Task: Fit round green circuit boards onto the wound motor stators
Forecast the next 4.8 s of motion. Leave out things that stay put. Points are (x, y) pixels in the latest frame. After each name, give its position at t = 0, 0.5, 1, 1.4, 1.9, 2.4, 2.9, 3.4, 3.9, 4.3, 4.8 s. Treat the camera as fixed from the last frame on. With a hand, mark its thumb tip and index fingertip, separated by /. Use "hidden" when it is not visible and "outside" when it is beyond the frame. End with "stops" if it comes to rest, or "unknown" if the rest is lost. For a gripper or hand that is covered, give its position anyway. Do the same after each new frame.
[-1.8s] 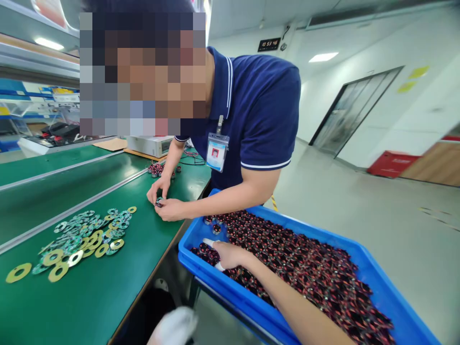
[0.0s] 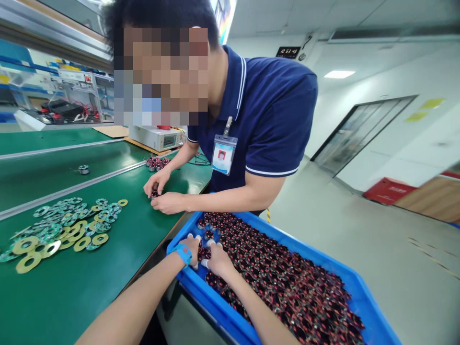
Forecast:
large bunch of wound stators: (204, 254) (206, 243) (213, 244) (146, 260) outside (2, 311) outside hidden hidden hidden hidden
right hand: (204, 263)/(208, 245) (208, 254)/(210, 233) (211, 253)/(209, 235) (149, 269)/(145, 248) (37, 322)/(34, 266) (15, 263)/(58, 228) outside outside outside outside outside

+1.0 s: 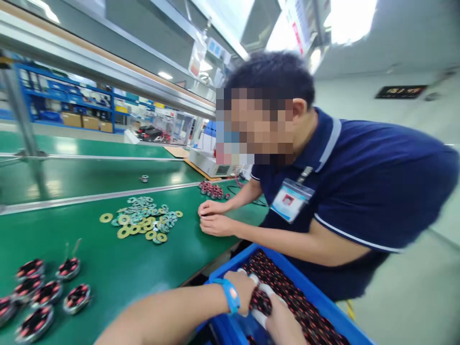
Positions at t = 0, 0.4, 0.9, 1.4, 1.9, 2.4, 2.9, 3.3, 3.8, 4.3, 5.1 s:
large bunch of wound stators: (260, 301) (193, 275) (110, 257) (109, 255) (82, 262) hidden hidden hidden hidden hidden hidden
wound motor stator: hidden hidden hidden (48, 260) (45, 259) (88, 229) (94, 231) (95, 231) (94, 229) (82, 222) (95, 226)
round green circuit board: hidden hidden hidden hidden hidden hidden hidden hidden hidden (86, 210) (99, 214)
right hand: (256, 310)/(255, 286) (194, 285)/(192, 262) (122, 276)/(130, 234) (127, 228)/(143, 215) (97, 239)/(110, 219) (108, 225)/(108, 218) (88, 228)/(79, 229) (92, 239)/(74, 233) (108, 213)/(107, 208) (86, 213)/(86, 205) (98, 217)/(99, 213)

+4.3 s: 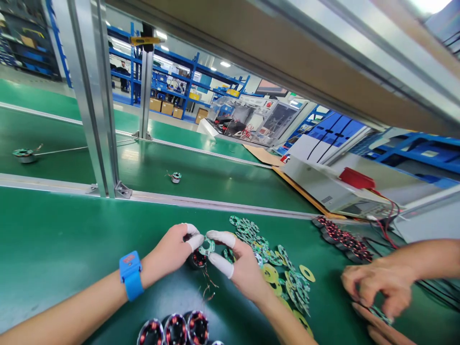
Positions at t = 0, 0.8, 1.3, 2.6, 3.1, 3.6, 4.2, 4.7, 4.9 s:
round green circuit board: (207, 246) (214, 248) (203, 252) (201, 254) (198, 253) (201, 251) (205, 252) stops
left hand: (203, 239)/(200, 248) (202, 270)/(195, 257) (207, 264)/(192, 259) (206, 271)/(205, 252) (211, 267)/(206, 258) (201, 264)/(205, 247) (201, 269)/(194, 255) (197, 267)/(193, 262) (196, 269)/(194, 261)
right hand: (209, 254)/(206, 236) (214, 256)/(211, 246) (204, 263)/(202, 247) (210, 250)/(209, 258) (209, 250)/(210, 258) (212, 252)/(207, 241) (205, 266)/(198, 246) (203, 266)/(200, 252) (201, 265)/(199, 253)

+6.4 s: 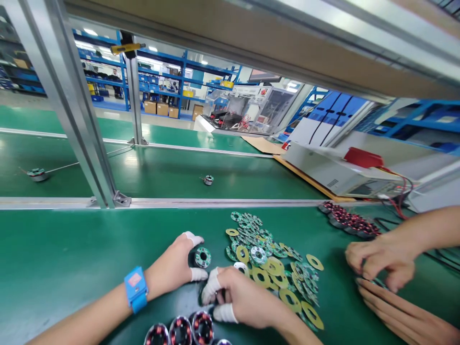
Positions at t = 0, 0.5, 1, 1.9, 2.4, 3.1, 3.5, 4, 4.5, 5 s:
wound motor stator: (201, 259) (167, 190) (76, 184) stops
round green circuit board: (203, 257) (168, 186) (74, 180) stops
wound motor stator: (202, 327) (205, 319) (207, 257) (199, 260) (199, 256) (200, 261) (200, 261) (199, 257) (195, 256) (193, 258)
round green circuit board: hidden hidden hidden hidden hidden (197, 259) (200, 260) (192, 252) (187, 249) (185, 253)
left hand: (203, 273)/(205, 241) (172, 200)/(171, 199) (187, 264)/(200, 230) (199, 270)/(203, 264) (194, 265)/(208, 245) (200, 245)/(199, 259) (207, 250)/(200, 258) (202, 268)/(194, 255) (203, 268)/(193, 257) (201, 270)/(198, 256)
right hand: (220, 315)/(203, 308) (209, 335)/(192, 330) (210, 271)/(203, 251) (203, 299)/(199, 300) (234, 234)/(231, 231) (210, 251)/(211, 251) (214, 262)/(213, 241) (207, 261)/(201, 247) (205, 258)/(203, 246) (202, 258)/(199, 244)

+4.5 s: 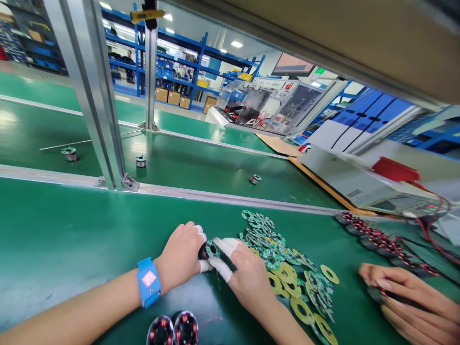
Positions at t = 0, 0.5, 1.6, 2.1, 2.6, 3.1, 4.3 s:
wound motor stator: (206, 252) (207, 256) (197, 181) (28, 152) stops
round green circuit board: (213, 249) (211, 253) (200, 176) (26, 147) stops
wound motor stator: hidden hidden hidden (219, 261) (209, 259) (208, 253) (209, 252)
left hand: (210, 264)/(200, 251) (209, 266)/(206, 251) (195, 191)/(192, 190) (203, 274)/(223, 238) (205, 265)/(214, 257) (206, 269)/(214, 246) (215, 242)/(214, 225)

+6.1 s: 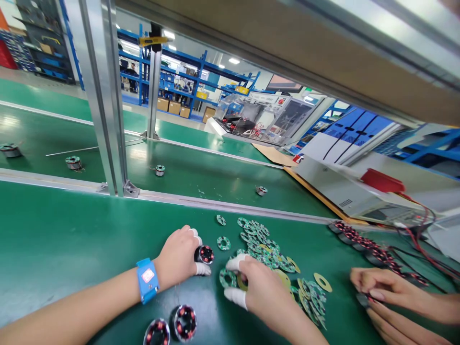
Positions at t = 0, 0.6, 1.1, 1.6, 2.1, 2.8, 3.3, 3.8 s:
round green circuit board: (228, 279) (228, 293) (228, 293) (228, 293) (230, 290) (208, 256) stops
left hand: (209, 275)/(198, 254) (201, 248)/(202, 255) (201, 246)/(201, 256) (210, 252)/(204, 245) (208, 278)/(198, 256) (206, 269)/(197, 257) (209, 268)/(197, 258) (213, 268)/(198, 258)
right hand: (230, 287)/(224, 268) (210, 249)/(210, 254) (210, 252)/(209, 257) (232, 280)/(225, 257) (233, 297)/(232, 277) (210, 263)/(207, 248) stops

